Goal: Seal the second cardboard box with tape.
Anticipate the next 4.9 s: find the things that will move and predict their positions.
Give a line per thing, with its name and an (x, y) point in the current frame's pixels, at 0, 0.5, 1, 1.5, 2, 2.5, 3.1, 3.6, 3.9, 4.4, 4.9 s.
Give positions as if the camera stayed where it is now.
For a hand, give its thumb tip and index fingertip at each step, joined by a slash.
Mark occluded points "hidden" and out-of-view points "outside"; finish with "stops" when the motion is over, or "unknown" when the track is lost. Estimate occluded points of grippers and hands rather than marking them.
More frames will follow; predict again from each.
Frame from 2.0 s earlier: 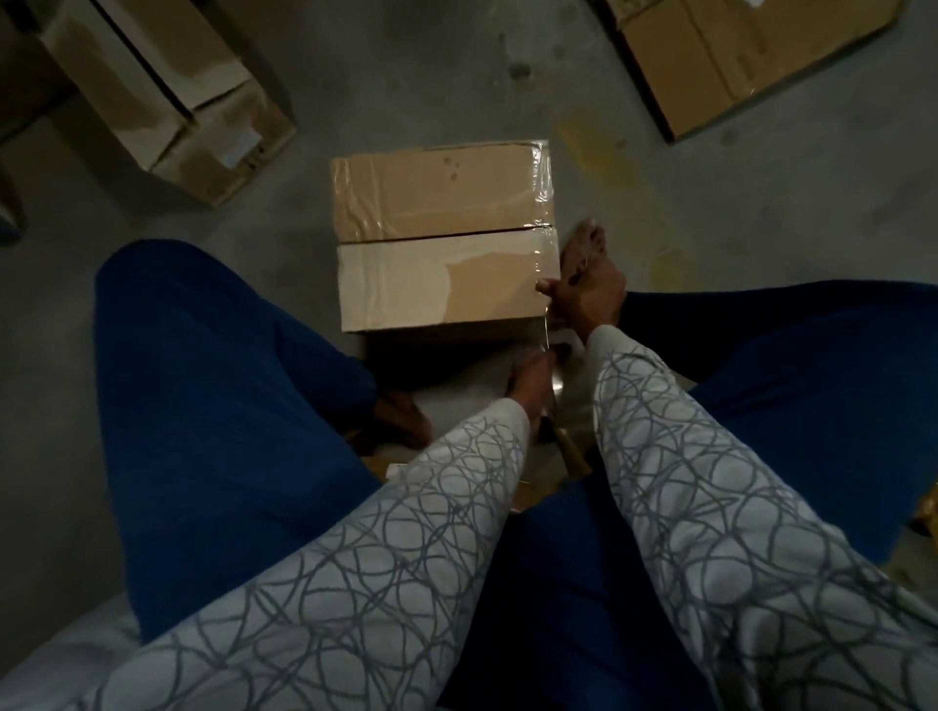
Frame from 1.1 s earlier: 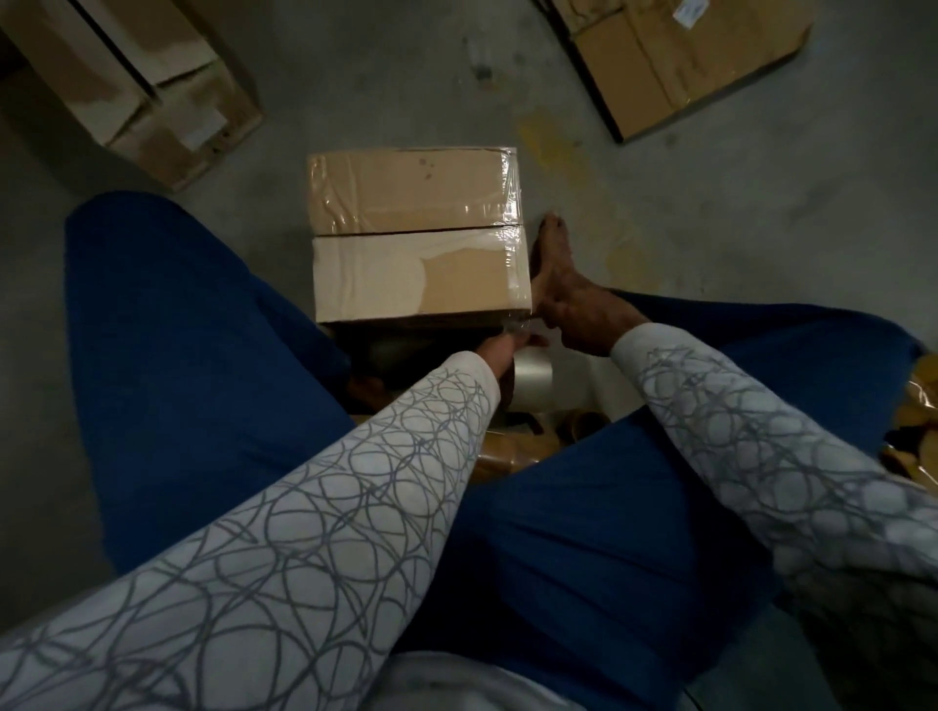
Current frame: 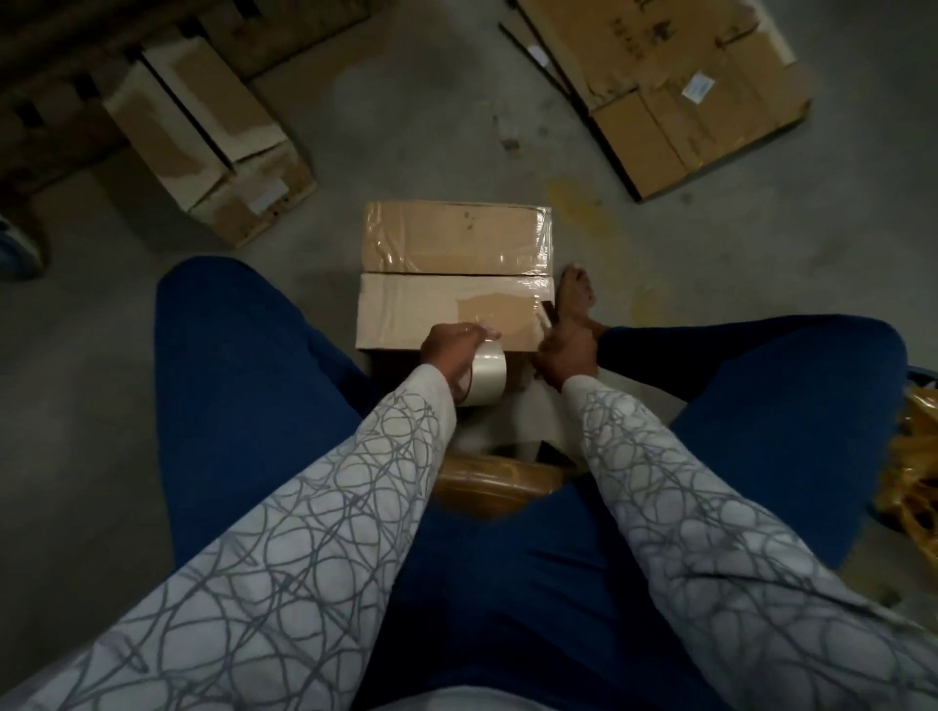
clear tape roll: (484, 372) (446, 353) (418, 325) (394, 319) (400, 318) (395, 300) (380, 291) (409, 373) (414, 371) (424, 366) (410, 361)
blue utility knife: (550, 315) (515, 280) (460, 306) (427, 305) (429, 282) (415, 245) (412, 251) (442, 348) (446, 336) (449, 325) (443, 313)
left hand: (497, 331)/(490, 334) (453, 300)/(447, 304) (415, 285)/(397, 290) (398, 263)/(387, 274) (390, 194)/(385, 201) (391, 186)/(387, 197) (409, 194)/(412, 208) (408, 199)/(410, 208) (403, 196)/(391, 181) (411, 259)/(387, 261) (404, 319)/(422, 332)
right hand: (539, 360)/(549, 342) (481, 280)/(488, 311) (408, 325)/(440, 322) (381, 315)/(410, 322) (390, 286)/(410, 297) (391, 247)/(403, 257) (378, 247)/(399, 263) (413, 341)/(426, 362) (412, 333)/(431, 350) (420, 331)/(436, 339) (409, 331)/(411, 336)

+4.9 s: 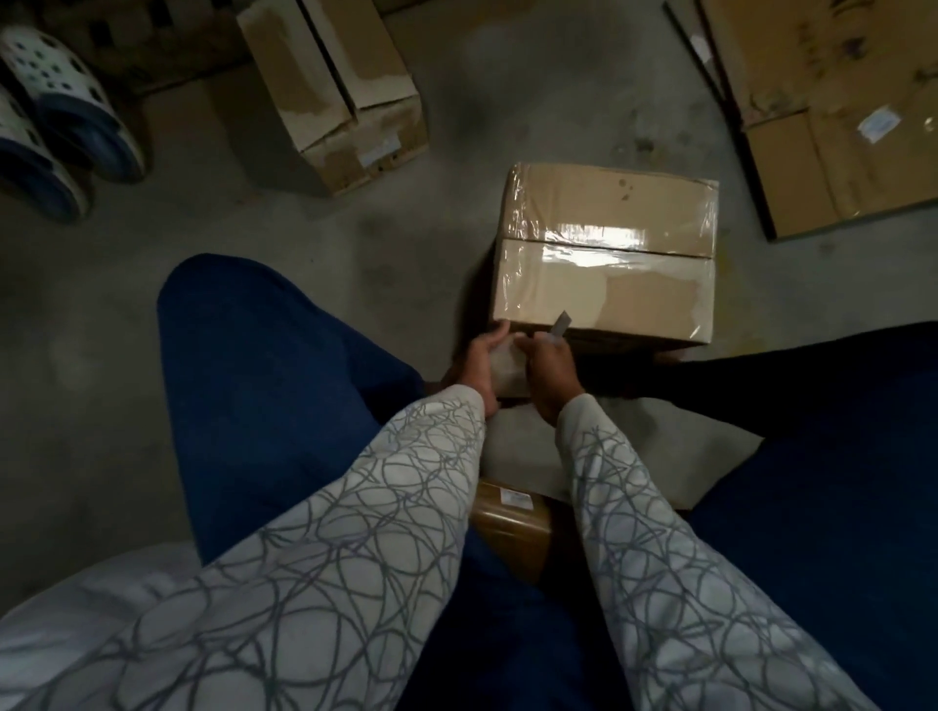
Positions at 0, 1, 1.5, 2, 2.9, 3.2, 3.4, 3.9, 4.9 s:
clear tape roll: (509, 369) (452, 391) (441, 426) (435, 425) (517, 440) (578, 483) (633, 526) (625, 527) outside
blue utility knife: (558, 328) (468, 301) (473, 363) (473, 352) (567, 389) (668, 440) (701, 498) (732, 564) outside
left hand: (514, 325)/(526, 340) (500, 335)/(504, 340) (509, 345)/(506, 352) (481, 352)/(472, 365) (525, 317)/(525, 311) (546, 326)/(542, 306) (564, 330)/(561, 311) (559, 318)/(546, 304) (644, 266)/(625, 225)
right hand: (516, 338)/(519, 345) (502, 305)/(521, 297) (553, 343)/(545, 322) (528, 322)/(531, 314) (532, 314)/(533, 319) (616, 318)/(605, 301) (608, 326)/(610, 301) (594, 333)/(584, 314) (780, 261)/(780, 253)

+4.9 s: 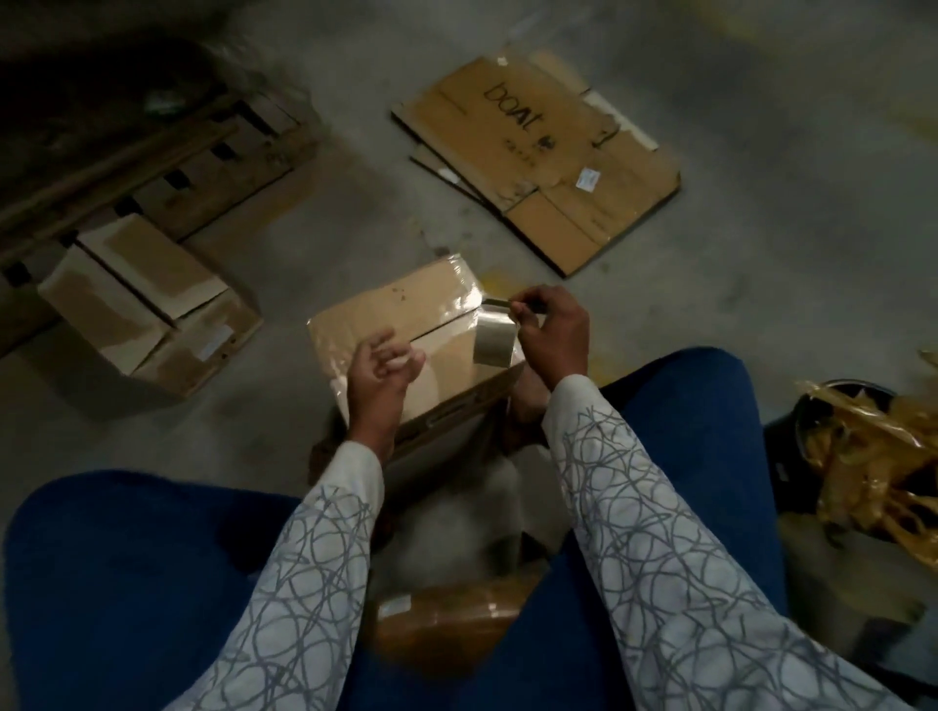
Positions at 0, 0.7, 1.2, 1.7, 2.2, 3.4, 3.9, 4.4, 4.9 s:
small taped cardboard box: (418, 344) (418, 344) (414, 340) (408, 354) (404, 346) (387, 304) (387, 340) (389, 344) (390, 348)
clear tape roll: (495, 337) (526, 325) (590, 286) stops
blue utility knife: (506, 305) (543, 332) (574, 312) stops
left hand: (421, 356)/(396, 332) (542, 323)/(540, 309) (388, 367)/(378, 352) (345, 368)/(309, 370) (348, 356)/(306, 349) (253, 365)/(265, 341) (294, 393)/(325, 391) (321, 367)/(345, 391) (374, 410)/(345, 386)
right hand: (516, 310)/(512, 305) (536, 315)/(537, 314) (538, 331)/(539, 332) (473, 351)/(505, 335) (436, 349)/(463, 316) (518, 307)/(480, 322) unknown

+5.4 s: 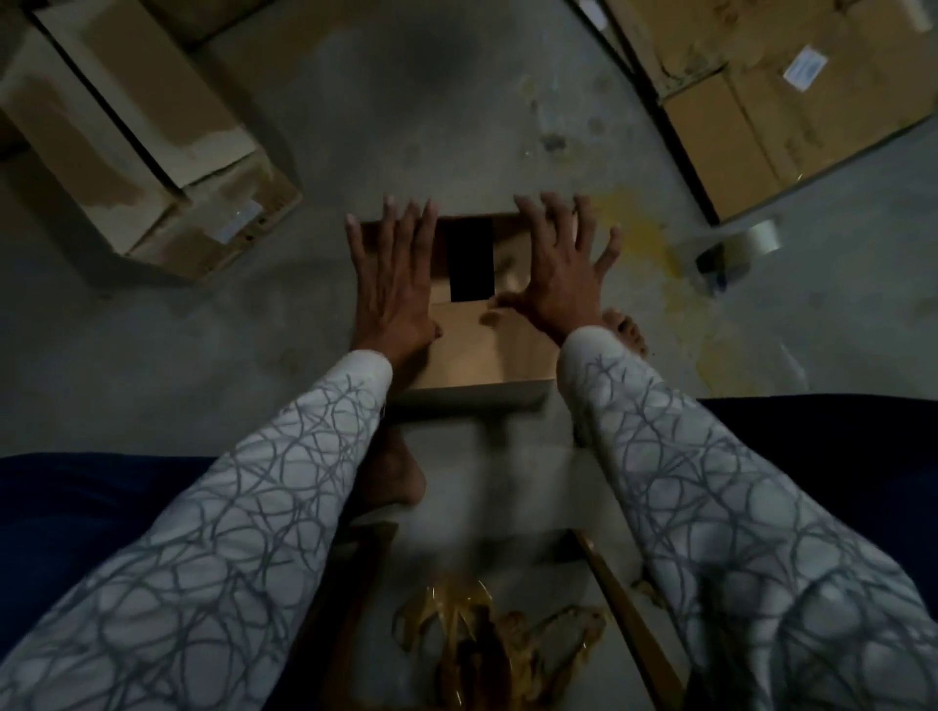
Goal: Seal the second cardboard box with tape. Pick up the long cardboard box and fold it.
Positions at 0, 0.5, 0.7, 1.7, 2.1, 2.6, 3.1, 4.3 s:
small taped cardboard box: (472, 308) (467, 296) (433, 252) (255, 9) outside stops
long cardboard box marked boAt: (769, 66) (769, 66) (769, 66) (769, 66) (769, 66) (780, 16) outside hidden
left hand: (446, 333)/(426, 210) (432, 406)/(432, 294) (386, 305)/(409, 237) (295, 119)/(274, 96) (497, 134)/(497, 92) (645, 228)/(647, 201) (670, 150)/(670, 145) (488, 582)/(506, 586)
right hand: (490, 310)/(526, 204) (499, 383)/(528, 278) (585, 337)/(596, 316) (305, 158)/(298, 86) (487, 174)/(496, 130) unknown

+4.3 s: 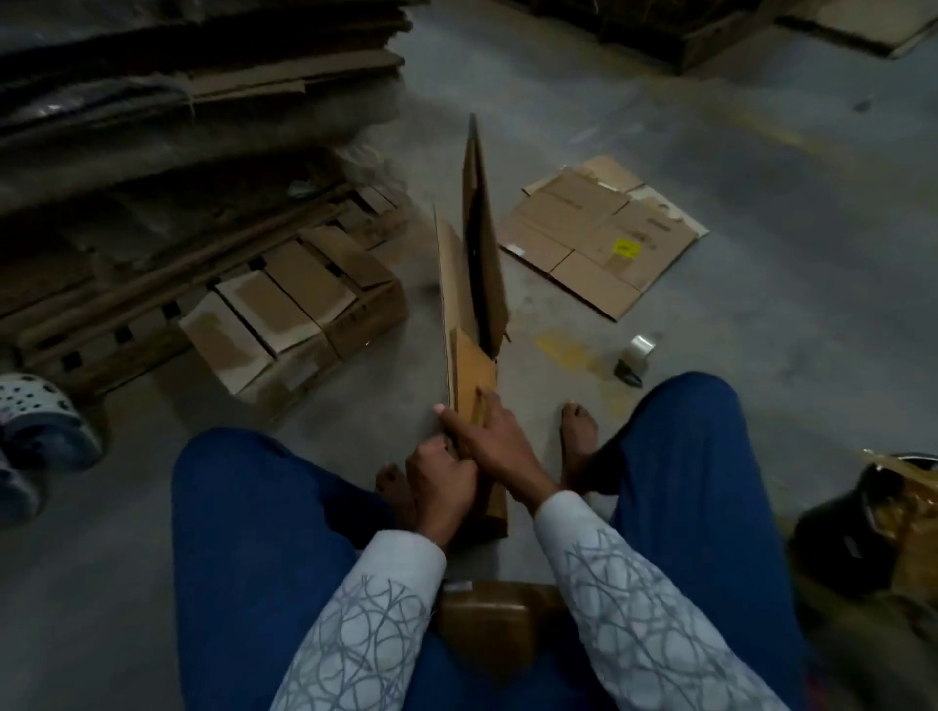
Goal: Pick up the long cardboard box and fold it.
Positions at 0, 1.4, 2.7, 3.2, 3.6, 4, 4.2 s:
long cardboard box marked boAt: (473, 323) (515, 359) (459, 325) (448, 312) (454, 310) (468, 320) (467, 319)
left hand: (463, 447)/(472, 449) (540, 453)/(537, 451) (386, 359)/(382, 360) (389, 390)/(379, 380) (406, 397)/(391, 379) (467, 422)/(458, 377) (466, 419)/(456, 364)
right hand: (437, 403)/(480, 381) (551, 399)/(542, 403) (510, 453)/(509, 442) (401, 446)/(409, 471) (515, 373)/(524, 368) (502, 432)/(510, 421) (487, 442)/(493, 416)

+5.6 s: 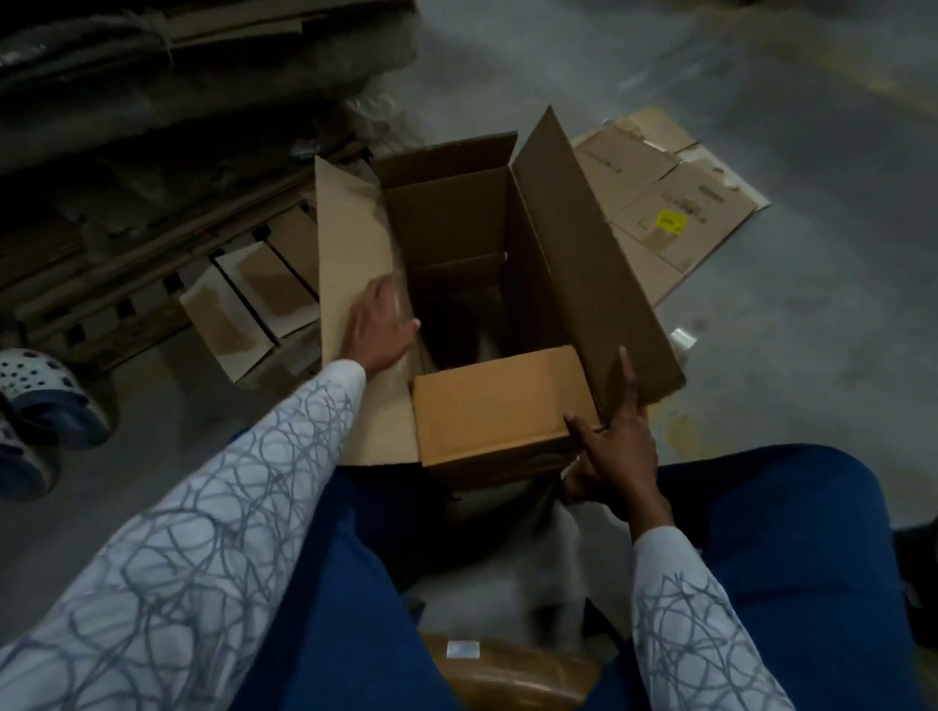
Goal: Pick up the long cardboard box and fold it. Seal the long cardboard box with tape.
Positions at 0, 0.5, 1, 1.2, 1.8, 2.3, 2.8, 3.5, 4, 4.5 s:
clear tape roll: (680, 344) (680, 344) (680, 344) (680, 344) (680, 344) (680, 344) (680, 344) (680, 350) (664, 313) (532, 417)
blue utility knife: (664, 373) (664, 373) (664, 373) (664, 373) (664, 373) (664, 373) (664, 373) (674, 361) (637, 333) (487, 435)
long cardboard box marked boAt: (476, 293) (478, 313) (459, 298) (465, 314) (479, 311) (474, 314) stops
left hand: (416, 323)/(395, 275) (420, 230)/(406, 213) (391, 367)/(329, 318) (438, 409)/(394, 358) (524, 450)/(498, 391) (559, 411)/(539, 393) (693, 389)/(674, 368) (684, 361)/(688, 363) (655, 313)/(631, 318) (492, 434)/(492, 434)
right hand: (569, 413)/(630, 348) (564, 406)/(632, 338) (550, 414)/(561, 365) (523, 426)/(533, 388) (525, 465)/(536, 412) (607, 423)/(594, 403) (698, 396)/(699, 386) (656, 366)/(657, 376) (620, 356)/(624, 345) (520, 463)/(565, 392)

